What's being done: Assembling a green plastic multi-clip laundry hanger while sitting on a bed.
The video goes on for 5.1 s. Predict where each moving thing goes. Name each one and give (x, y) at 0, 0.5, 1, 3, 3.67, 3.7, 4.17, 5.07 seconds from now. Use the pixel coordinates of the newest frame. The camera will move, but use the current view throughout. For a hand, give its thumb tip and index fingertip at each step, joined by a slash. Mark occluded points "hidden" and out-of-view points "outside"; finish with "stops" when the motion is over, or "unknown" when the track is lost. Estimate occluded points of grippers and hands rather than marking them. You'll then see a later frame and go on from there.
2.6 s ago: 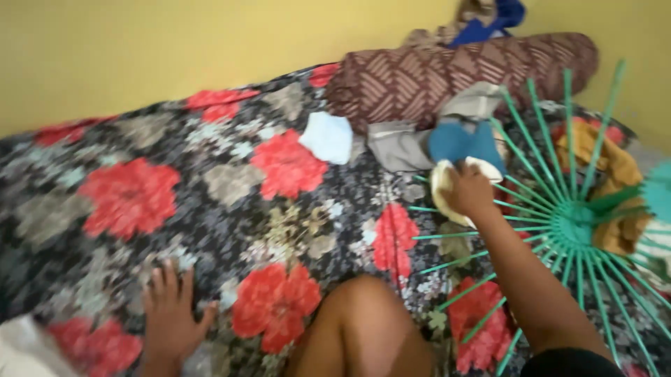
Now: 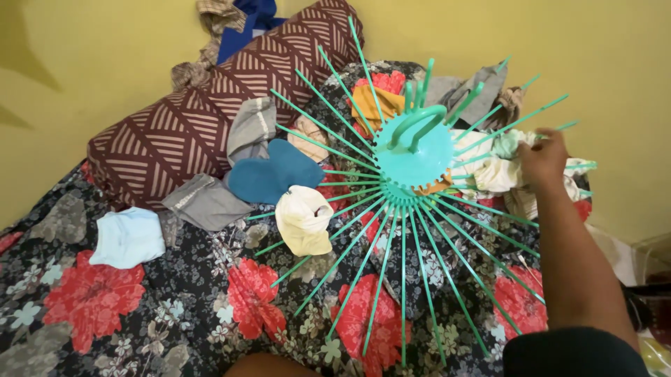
green plastic spoke hanger: (404, 183) (404, 183) (404, 183) (391, 192) stops
pale cloth with lime trim: (514, 145) (545, 135) (515, 141) outside (573, 208) (574, 204) (559, 179) (535, 140)
mint green cloth: hidden hidden hidden (507, 163) (569, 121) (578, 121) hidden hidden
right hand: (523, 144)/(541, 135) (583, 129)/(583, 122) (529, 117)/(529, 111) (651, 88)/(665, 89) (650, 100)/(640, 104) (667, 98)/(650, 101) unknown

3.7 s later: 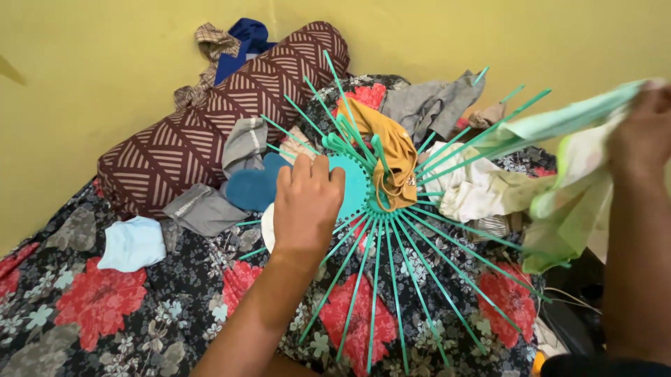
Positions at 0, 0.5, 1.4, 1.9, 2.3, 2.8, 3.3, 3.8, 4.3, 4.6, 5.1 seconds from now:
pale cloth with lime trim: (568, 201) (553, 177) (528, 140) (554, 128) (545, 127) (535, 126) (486, 134) (503, 116) (492, 149) (484, 169) (474, 198)
mint green cloth: (561, 118) hidden hidden hidden hidden (498, 131) (487, 128) (474, 125) (475, 162) (475, 186) (476, 222)
small tan cloth: (486, 115) (486, 115) (490, 111) (526, 73) (500, 84) (477, 93) (460, 106) (472, 68) (461, 125) (455, 157) (446, 200)
gray garment: (432, 105) (432, 105) (432, 105) (432, 105) (432, 105) (432, 105) (414, 95) (404, 71) (404, 126) (404, 151) (404, 177)
mustard yellow garment: (386, 152) (386, 152) (386, 152) (386, 152) (386, 152) (386, 152) (386, 152) (386, 152) (386, 152) (386, 152) (378, 123)

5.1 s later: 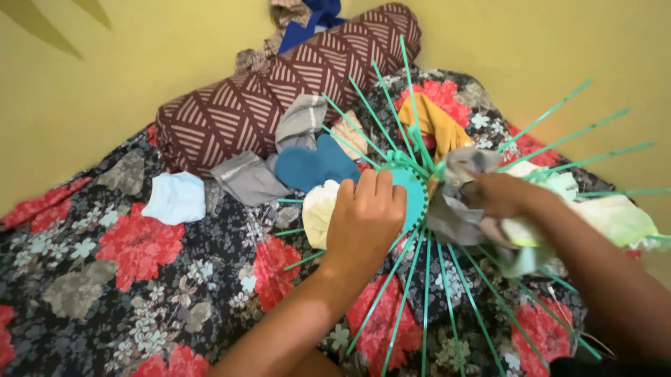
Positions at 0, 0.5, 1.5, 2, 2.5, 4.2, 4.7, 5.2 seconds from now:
pale cloth with lime trim: (522, 230) (518, 221) (387, 158) (307, 119) (292, 218) stops
mint green cloth: (521, 259) (505, 245) (342, 195) (251, 167) (215, 223) stops
small tan cloth: (493, 228) (486, 213) (351, 132) (263, 79) (275, 205) stops
gray garment: (458, 199) (460, 178) (288, 97) (198, 54) (252, 180) stops
mustard yellow garment: (438, 131) (432, 126) hidden hidden (263, 112) stops
white garment: (550, 185) (550, 185) (550, 185) (550, 185) (550, 185) (599, 217) hidden hidden
left hand: (387, 201)/(385, 203) (388, 200)/(386, 202) (388, 204)/(386, 200) (388, 208)/(386, 205) (387, 209)/(384, 208) (377, 216)/(377, 215) (377, 214)/(378, 213) (377, 209)/(378, 208)
right hand: (471, 204)/(468, 178) (483, 182)/(492, 170) unknown

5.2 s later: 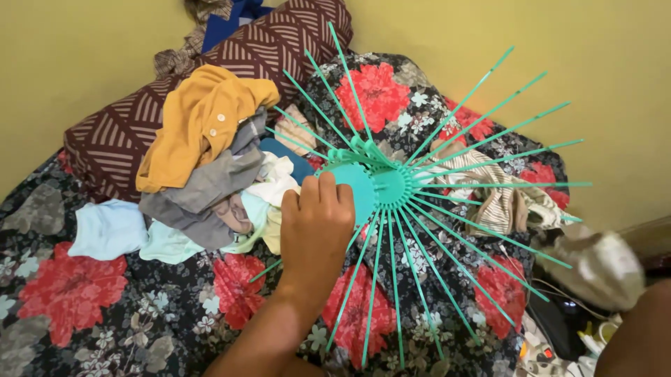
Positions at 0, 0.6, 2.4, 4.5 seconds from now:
white garment: hidden (541, 312) (599, 318) hidden
white garment with green cuffs: (543, 207) (538, 225) hidden hidden
left hand: (333, 203)/(333, 202) (334, 204)/(334, 203) (331, 205)/(333, 204) (361, 186)/(368, 163)

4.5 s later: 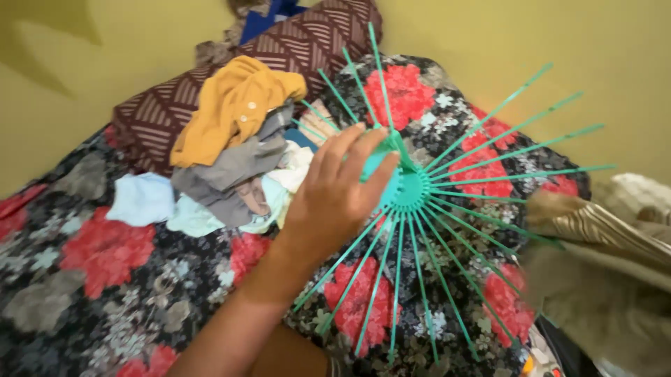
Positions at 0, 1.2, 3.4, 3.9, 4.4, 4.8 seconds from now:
green plastic spoke hanger: (404, 188) (379, 177) outside outside (188, 120) (79, 255)
white garment with green cuffs: hidden (48, 348) (66, 322) stops
beige striped garment: hidden (99, 322) outside stops
left hand: (372, 181)/(379, 158) (113, 348)/(99, 336) (183, 370)/(144, 349) (214, 356)/(180, 332) (166, 362)/(143, 336) outside

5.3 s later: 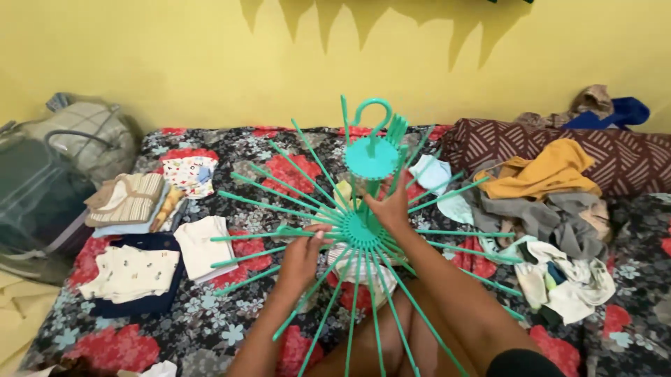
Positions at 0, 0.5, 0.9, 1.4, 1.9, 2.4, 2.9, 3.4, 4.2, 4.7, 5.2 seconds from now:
left hand: (320, 234)/(327, 230) (325, 234)/(334, 228) (342, 204)/(335, 201) (361, 178)/(355, 181) (363, 177)/(357, 181) (344, 210)/(338, 225) (298, 243)/(302, 245) (351, 189)/(347, 183) (347, 185)/(345, 185) (311, 223)/(310, 224) (266, 230)/(267, 225)
right hand: (363, 191)/(388, 166) (383, 117)/(403, 76) (370, 139)/(379, 130) (372, 152)/(376, 142) (374, 153)/(380, 146) (370, 157)/(379, 149) (369, 160)/(376, 151) stops

